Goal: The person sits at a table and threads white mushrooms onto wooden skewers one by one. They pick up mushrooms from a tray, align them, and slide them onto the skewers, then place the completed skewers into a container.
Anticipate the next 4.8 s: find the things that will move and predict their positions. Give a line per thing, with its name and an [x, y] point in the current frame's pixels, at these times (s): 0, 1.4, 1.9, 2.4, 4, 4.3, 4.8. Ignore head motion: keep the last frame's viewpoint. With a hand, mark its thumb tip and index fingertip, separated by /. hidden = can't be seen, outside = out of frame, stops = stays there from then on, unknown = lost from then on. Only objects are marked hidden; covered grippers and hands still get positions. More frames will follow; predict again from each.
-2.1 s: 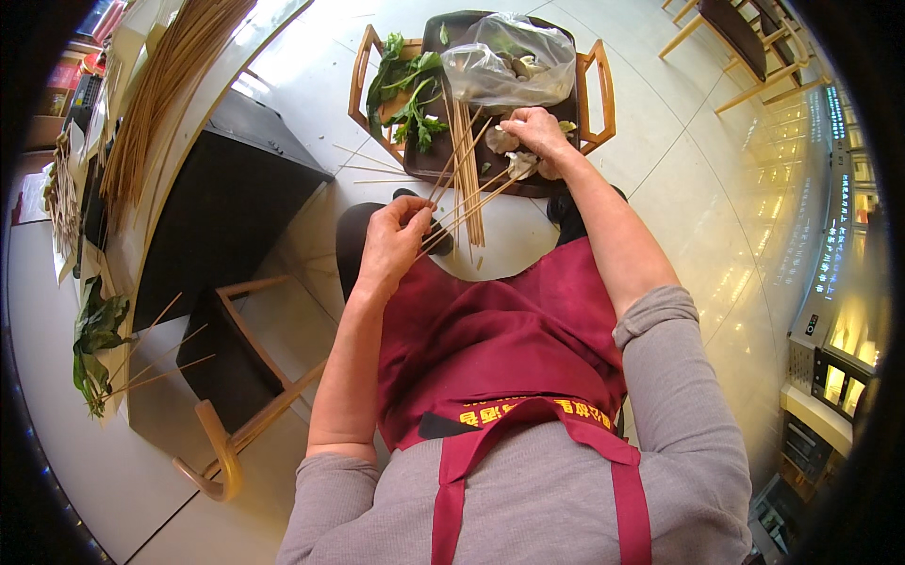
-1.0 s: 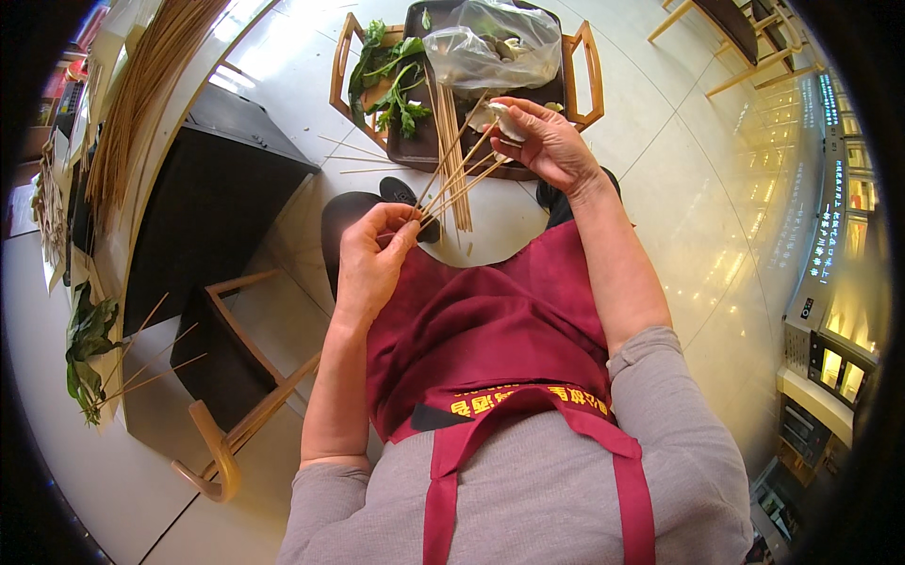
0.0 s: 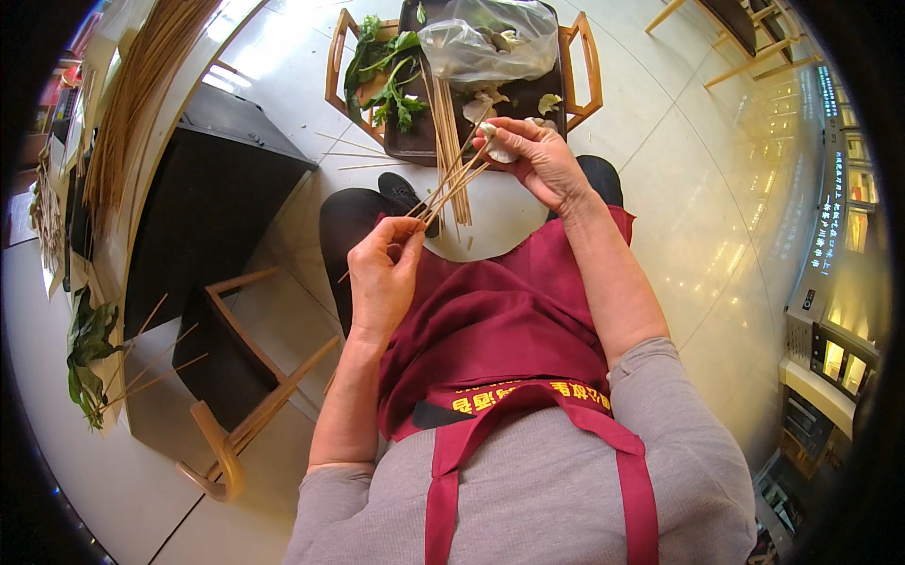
white oyster mushroom: [498, 145] [475, 126] [454, 132] [458, 125] [457, 128] [463, 126] [459, 119]
left hand: [421, 232]/[419, 225] [422, 197]/[422, 193] [406, 200]/[407, 197] [398, 207]/[400, 202] [402, 212]/[404, 206] [406, 208]/[408, 203] [401, 207]/[402, 199]
right hand: [503, 129]/[488, 122] [497, 104]/[497, 96] [482, 107]/[490, 100] [487, 92]/[480, 89] [484, 110]/[478, 100] [484, 112]/[474, 100] [483, 103]/[471, 89]

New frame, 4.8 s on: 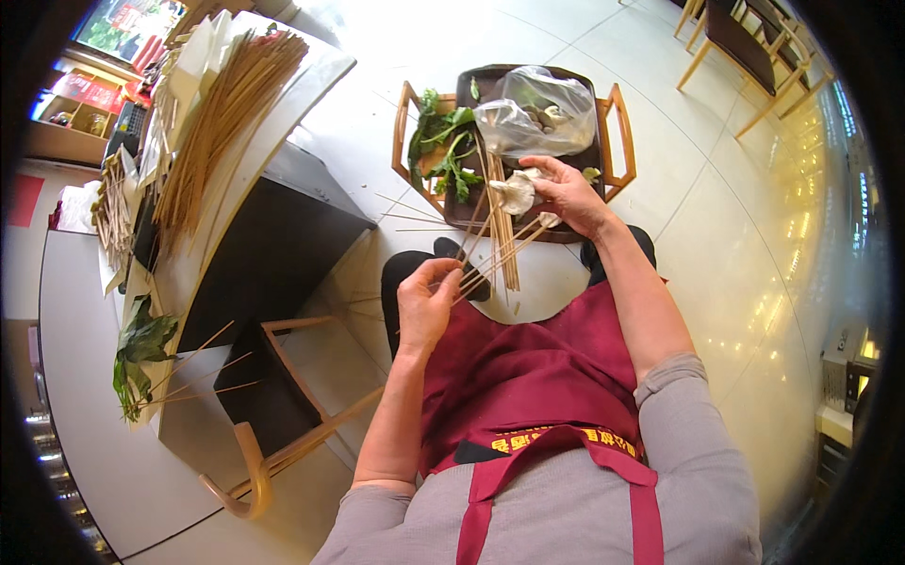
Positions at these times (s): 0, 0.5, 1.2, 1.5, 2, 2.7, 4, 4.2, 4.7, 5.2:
small bunch of wooden skewers: [478, 270] [483, 268] [488, 261] [488, 262] [490, 262] [493, 262] [502, 252] [512, 240] [510, 241] [481, 259]
white oyster mushroom: [511, 195] [526, 200] [528, 203] [525, 202] [524, 202] [529, 206] [544, 201] [553, 201] [549, 210] [546, 206]
white oyster mushroom: [526, 179] [538, 170] [539, 178] [537, 178] [533, 186] [535, 189] [551, 190] [560, 184] [548, 195] [543, 189]
left hand: [459, 271]/[459, 264] [463, 276]/[463, 270] [472, 277]/[471, 271] [475, 278]/[474, 272] [478, 275]/[477, 269] [483, 274]/[482, 268] [496, 254]/[498, 251] [510, 237]/[510, 236] [502, 239]/[499, 240] [459, 266]/[459, 264]
right hand: [531, 179]/[520, 166] [542, 168]/[534, 151] [542, 173]/[533, 159] [541, 178]/[534, 159] [538, 186]/[529, 169] [538, 177]/[527, 175] [559, 174]/[548, 166] [592, 162]/[587, 156] [592, 158]/[586, 153] [542, 120]/[541, 117]

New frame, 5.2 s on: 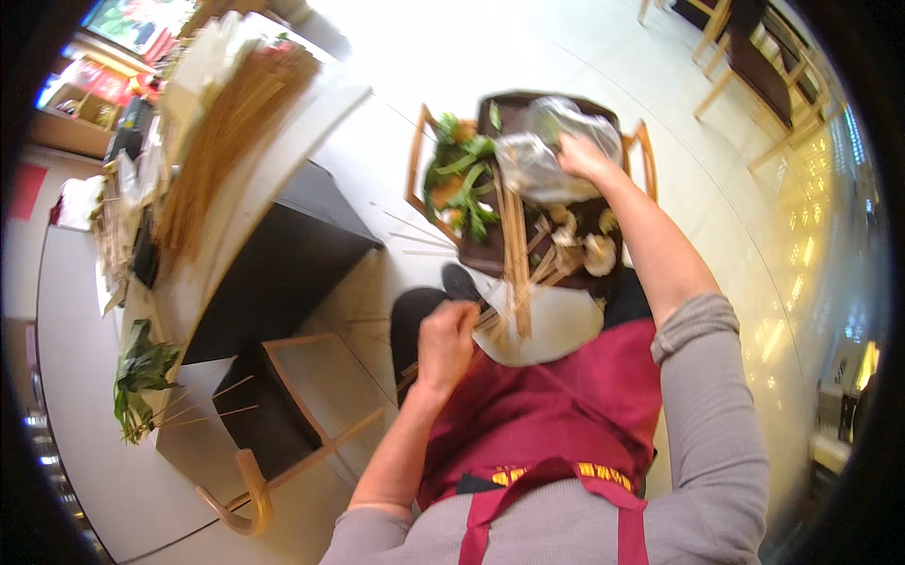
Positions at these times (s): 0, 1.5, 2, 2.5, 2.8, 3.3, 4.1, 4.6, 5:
small bunch of wooden skewers: [495, 307] [506, 310] [514, 314] [515, 317] [520, 317] [511, 316] [498, 314] [495, 315] [502, 312]
broad beige oyster mushroom: hidden [576, 182] [580, 230] [576, 245] [564, 265] [554, 284] [510, 286] [511, 285] [523, 289]
left hand: [473, 313]/[472, 310] [476, 318]/[480, 301] [484, 343]/[487, 326] [485, 349]/[487, 333] [504, 339]/[514, 313] [511, 329]/[521, 304] [481, 318]/[485, 298] [483, 316]/[487, 296] [493, 320]/[498, 300]
right hand: [563, 155]/[562, 150] [584, 182]/[573, 163] [580, 233]/[567, 216] [584, 237]/[569, 224] [569, 257]/[553, 242] [557, 280]/[542, 267] [590, 152]/[590, 148] [601, 149]/[600, 139] [594, 128]/[591, 118]

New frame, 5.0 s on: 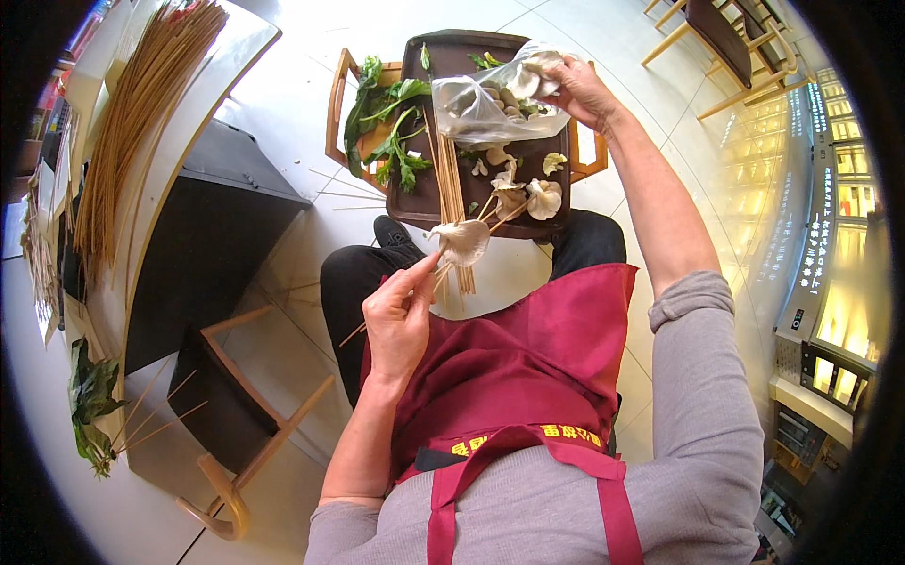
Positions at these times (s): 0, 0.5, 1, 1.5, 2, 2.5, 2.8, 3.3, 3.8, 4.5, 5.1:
small bunch of wooden skewers: [441, 270] [442, 265] [439, 280] [427, 281] [425, 286] [442, 285] [450, 282] [452, 285] [462, 280] [455, 262] [452, 251]
broad beige oyster mushroom: [462, 242] [435, 191] [438, 161] [371, 163] [407, 164] [447, 207] [481, 237] [483, 241] [487, 246] [554, 177] [540, 174]
oyster mushroom cluster: [534, 76] [534, 129] [497, 257] [518, 192] [530, 93] [530, 93] [530, 93] [530, 93] [530, 93] [530, 93] hidden
small beige oyster mushroom: hidden [530, 87] [469, 216] [409, 223] [440, 245] [518, 198] [506, 195] [505, 209] [506, 226] [570, 172] [547, 164]
left hand: [431, 280]/[435, 256] [414, 243]/[414, 223] [458, 227]/[445, 209] [409, 227]/[398, 225] [435, 246]/[422, 232] [417, 273]/[424, 250] [441, 298]/[447, 270] [441, 298]/[448, 274] [453, 297]/[457, 276] [438, 293]/[439, 283] [452, 275]/[450, 269]
right hand: [538, 66]/[534, 56] [539, 105]/[519, 94] [487, 231]/[469, 204] [524, 160]/[507, 154] [523, 123]/[489, 121] [521, 210]/[520, 186] [521, 204]/[510, 170] [520, 214]/[499, 193] [516, 233]/[498, 218] [579, 159]/[568, 151] [544, 96]/[530, 89]

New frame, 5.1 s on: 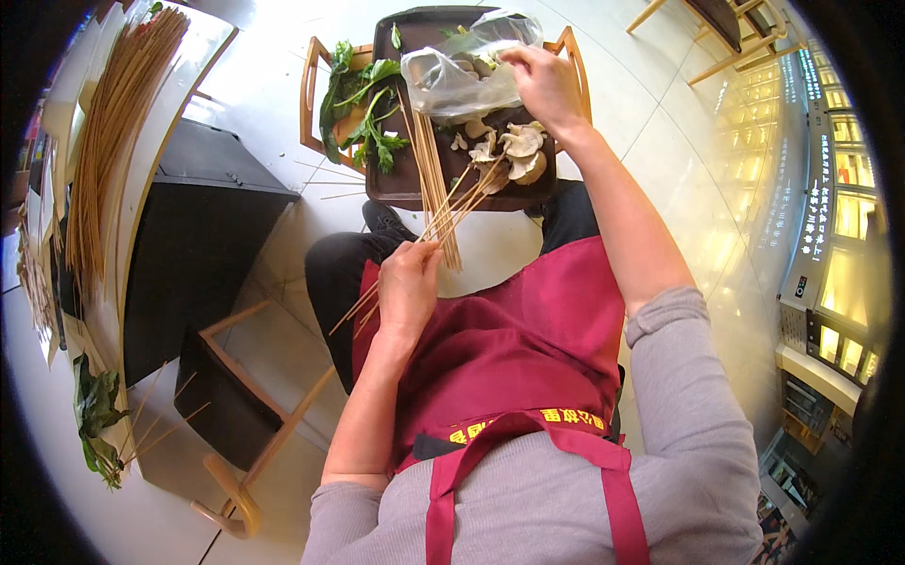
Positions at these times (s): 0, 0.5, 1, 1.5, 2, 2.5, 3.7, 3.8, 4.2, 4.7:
large white oyster mushroom: hidden hidden [497, 60] [515, 36] [515, 53] [524, 84] [529, 162] [530, 173] [526, 204] [537, 243]
bunch of long wooden skewers: hidden hidden hidden [419, 151] [405, 150] [381, 105] [381, 217] [373, 236] [364, 271] [371, 295]
left hand: [437, 254]/[435, 248] [412, 252]/[406, 245] [411, 231]/[403, 224] [431, 179]/[415, 176] [408, 179]/[409, 176] [381, 160]/[386, 161] [349, 309]/[342, 311] [347, 327]/[341, 324] [331, 353]/[328, 346] [324, 367]/[318, 360]
right hand: [519, 63]/[504, 58] [510, 55]/[508, 52] [510, 68]/[502, 45] [523, 20]/[511, 16] [525, 43]/[509, 33] [529, 73]/[512, 61] [542, 148]/[519, 123] [540, 158]/[517, 134] [537, 197]/[513, 181] [542, 235]/[517, 223]

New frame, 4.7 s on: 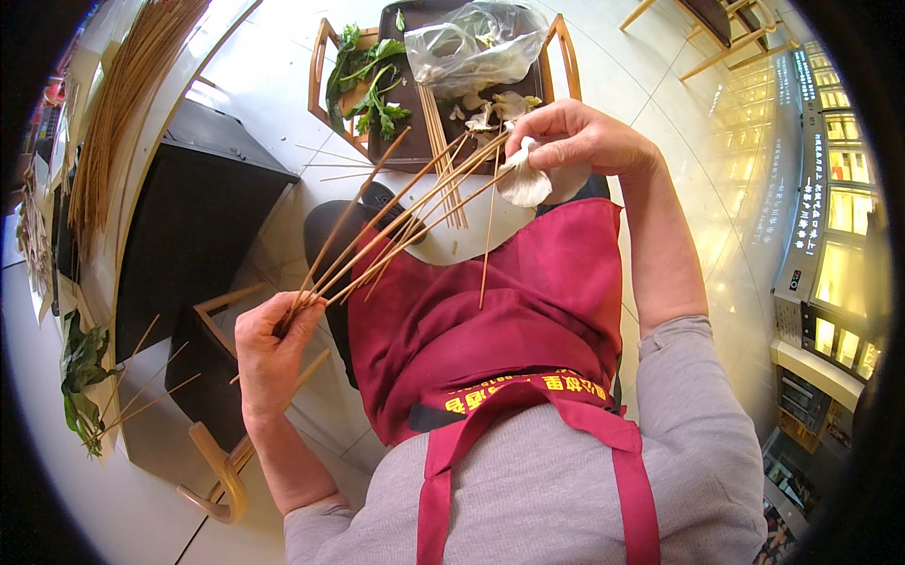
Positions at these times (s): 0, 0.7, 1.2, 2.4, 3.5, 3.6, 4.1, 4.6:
large white oyster mushroom: [530, 177] [528, 187] [508, 174] [500, 168] [512, 169] [514, 170] [516, 165] [508, 191]
bunch of long wooden skewers: [371, 236] [381, 226] [376, 242] [369, 239] [393, 243] [394, 241] [396, 249] [413, 242]
left hand: [319, 307]/[314, 301] [345, 300]/[344, 296] [343, 314]/[344, 311] [345, 311]/[346, 306] [367, 314]/[367, 308] [370, 312]/[369, 307] [380, 305]/[381, 299] [415, 288]/[409, 276]
right hand: [534, 166]/[511, 161] [532, 183]/[506, 174] [514, 165]/[494, 149] [504, 144]/[475, 138] [509, 151]/[486, 147] [512, 153]/[487, 149] [520, 143]/[491, 140] [500, 167]/[483, 179]

